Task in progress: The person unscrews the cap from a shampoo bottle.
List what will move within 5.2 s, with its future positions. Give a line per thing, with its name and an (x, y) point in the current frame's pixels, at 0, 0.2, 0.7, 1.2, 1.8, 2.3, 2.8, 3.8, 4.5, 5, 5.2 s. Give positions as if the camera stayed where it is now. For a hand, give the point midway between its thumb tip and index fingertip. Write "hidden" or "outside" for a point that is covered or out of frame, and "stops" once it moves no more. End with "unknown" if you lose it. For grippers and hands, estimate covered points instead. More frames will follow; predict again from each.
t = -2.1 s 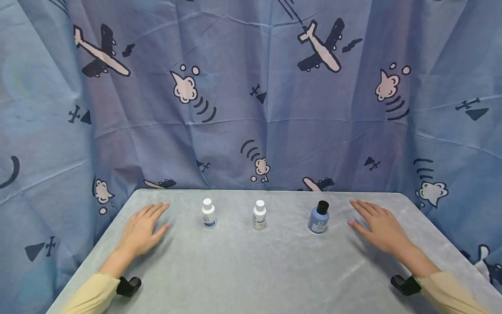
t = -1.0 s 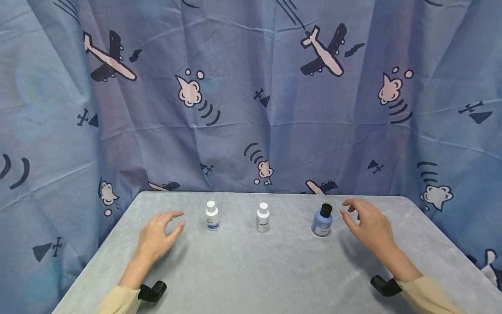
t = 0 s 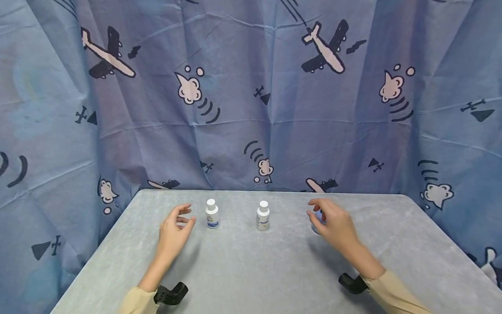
white screw cap: (211, 202) (211, 202) (211, 202) (211, 202) (211, 202) (211, 202) (211, 202) (212, 203) (223, 202) stops
left hand: (201, 210) (204, 211) (207, 210) (212, 210) (216, 212) (217, 212) (219, 212) (223, 212) (232, 211) stops
right hand: (317, 208) (308, 209) (290, 209) (274, 213) (259, 211) (252, 203) (246, 201) (239, 200) (232, 199) stops

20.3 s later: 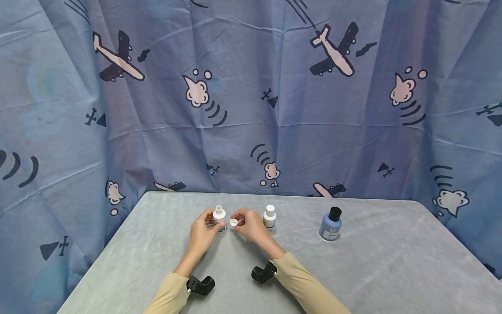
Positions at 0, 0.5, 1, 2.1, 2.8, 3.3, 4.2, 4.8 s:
left hand: (228, 216) (227, 216) (226, 215) (232, 218) (253, 223) (267, 229) (275, 219) (278, 216)
right hand: (242, 223) (242, 225) (243, 224) (251, 224) (266, 226) (281, 224) (288, 208) (284, 209)

